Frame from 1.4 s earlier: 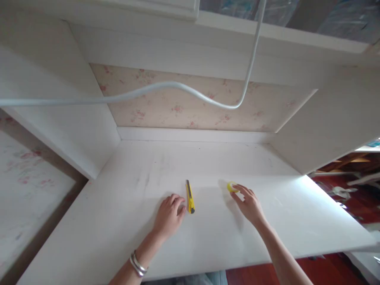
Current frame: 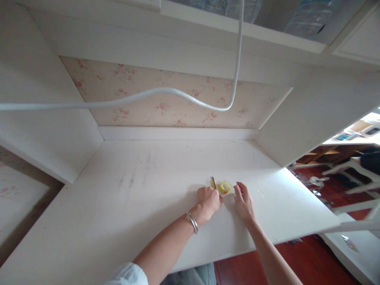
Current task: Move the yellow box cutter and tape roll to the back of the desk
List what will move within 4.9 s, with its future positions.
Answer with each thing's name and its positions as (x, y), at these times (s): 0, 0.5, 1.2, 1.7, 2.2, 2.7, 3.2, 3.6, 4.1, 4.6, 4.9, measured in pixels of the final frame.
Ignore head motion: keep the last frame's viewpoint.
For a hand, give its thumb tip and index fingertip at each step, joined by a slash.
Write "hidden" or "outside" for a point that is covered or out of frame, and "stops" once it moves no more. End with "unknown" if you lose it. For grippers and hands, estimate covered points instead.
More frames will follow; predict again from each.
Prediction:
left hand: (222, 196)/(215, 197) (175, 197)/(170, 206) (163, 198)/(153, 209) (159, 194)/(151, 205) stops
right hand: (238, 188)/(237, 183) (246, 190)/(244, 188) (174, 199)/(182, 210) (174, 199)/(182, 209) (174, 199)/(181, 210) stops

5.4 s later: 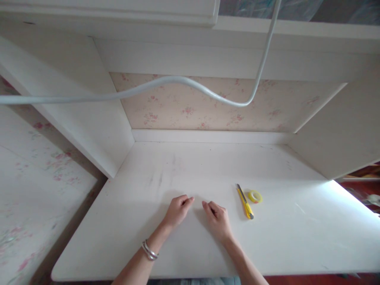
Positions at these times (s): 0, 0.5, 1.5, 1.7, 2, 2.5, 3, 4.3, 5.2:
yellow box cutter: (246, 203) (246, 203) (176, 181) (171, 182) (170, 181) (169, 184) (171, 180) (172, 171) (160, 162)
yellowish tape roll: (255, 196) (255, 196) (215, 193) (185, 195) (170, 187) (170, 167) (169, 168) (170, 165) (158, 157)
yellowish tape roll: (254, 198) (254, 198) (215, 195) (187, 198) (171, 192) (173, 191) (173, 191) (172, 182) (161, 171)
left hand: (193, 198)/(186, 208) (246, 228)/(246, 214) (173, 191)/(173, 185) (165, 190)/(166, 186) (158, 189)/(160, 185) (160, 191)/(162, 186) (169, 189)/(171, 175) (172, 180)/(175, 167) (160, 169)/(163, 160)
right hand: (204, 204)/(211, 216) (263, 229)/(267, 245) (217, 197)/(215, 187) (188, 201)/(185, 190) (174, 191)/(173, 180) (171, 170)/(172, 162) (205, 194)/(204, 190) (211, 202)/(209, 198) (211, 203)/(208, 197)

